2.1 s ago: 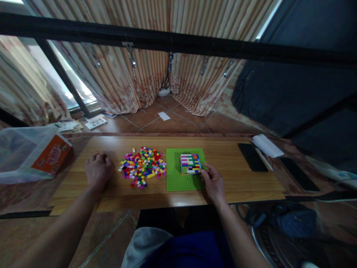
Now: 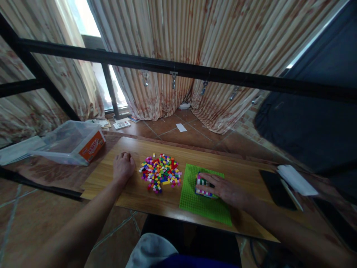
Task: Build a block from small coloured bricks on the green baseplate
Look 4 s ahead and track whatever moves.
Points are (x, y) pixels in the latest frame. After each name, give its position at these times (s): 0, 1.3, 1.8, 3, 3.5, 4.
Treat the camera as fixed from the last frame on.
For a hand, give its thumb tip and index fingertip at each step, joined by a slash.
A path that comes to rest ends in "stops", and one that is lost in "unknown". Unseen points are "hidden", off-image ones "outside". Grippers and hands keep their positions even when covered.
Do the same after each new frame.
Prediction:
long red brick: hidden (173, 164) (168, 168) (199, 171) stops
right hand: (211, 191)/(197, 188) (172, 167)/(172, 162) (165, 168)/(164, 168) (203, 172)/(196, 171) stops

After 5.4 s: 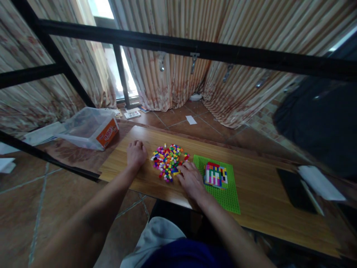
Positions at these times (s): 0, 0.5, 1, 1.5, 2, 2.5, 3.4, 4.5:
small purple brick: hidden (172, 171) (196, 173) (219, 169) (210, 164) stops
right hand: (178, 174)/(175, 172) (173, 171)/(171, 171) (195, 174)/(194, 174) (220, 171)/(218, 171) (214, 168)/(210, 171) (212, 166)/(207, 169) (211, 166)/(206, 168) (213, 167)/(205, 166)

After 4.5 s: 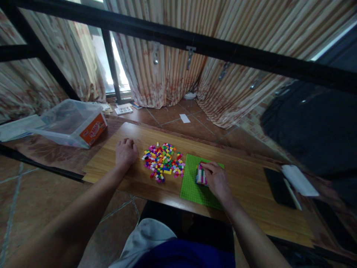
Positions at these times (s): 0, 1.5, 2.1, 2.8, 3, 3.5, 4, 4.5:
right hand: (205, 167)/(198, 166) (199, 162)/(196, 161) (169, 174)/(166, 173) (167, 175)/(164, 173) (167, 176)/(164, 174) (167, 178)/(163, 175) (167, 177)/(164, 178) (172, 169)/(168, 165)

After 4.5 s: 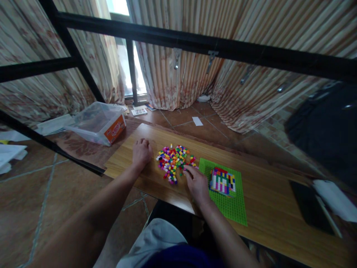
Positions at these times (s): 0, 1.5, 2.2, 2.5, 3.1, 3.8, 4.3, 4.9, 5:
long yellow brick: hidden (189, 170) (189, 172) (188, 170) (192, 170) (192, 170) (193, 169) (231, 177) (228, 175)
right hand: (185, 171)/(181, 167) (188, 172)/(189, 167) (190, 170)/(189, 167) (188, 168)/(187, 165) (185, 170)/(186, 165) (186, 169)/(186, 168) (186, 168)/(186, 161) (235, 178)/(231, 177) (232, 176)/(228, 174)

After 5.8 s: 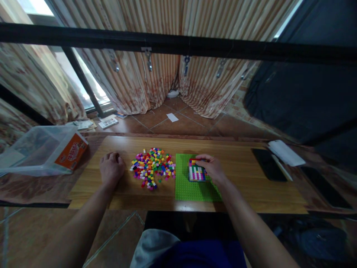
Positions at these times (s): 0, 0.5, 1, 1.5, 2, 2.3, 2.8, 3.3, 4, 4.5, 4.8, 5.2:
blue brick: hidden hidden hidden (164, 169) (167, 168) (200, 166) (206, 165) (203, 162) stops
right hand: (194, 162)/(195, 159) (195, 162)/(195, 157) (172, 179)/(166, 180) (165, 172)/(161, 166) (167, 173)/(164, 166) (200, 169)/(198, 163) (210, 165)/(206, 165) (208, 164)/(203, 163) (208, 160)/(202, 160) stops

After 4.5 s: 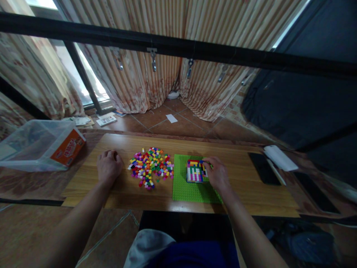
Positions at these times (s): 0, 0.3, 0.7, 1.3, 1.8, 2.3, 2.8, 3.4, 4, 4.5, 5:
small red brick: hidden hidden hidden hidden hidden hidden hidden hidden (162, 169) (162, 169) (169, 166)
right hand: (205, 162)/(201, 162) (204, 162)/(200, 163) (203, 162)/(199, 164) (198, 177)/(193, 176) (158, 193)/(155, 191) (153, 184)/(150, 187) (170, 160)/(168, 160) (163, 167)/(157, 165) (163, 170)/(161, 170) (161, 170)/(160, 169) (168, 167)/(167, 169)

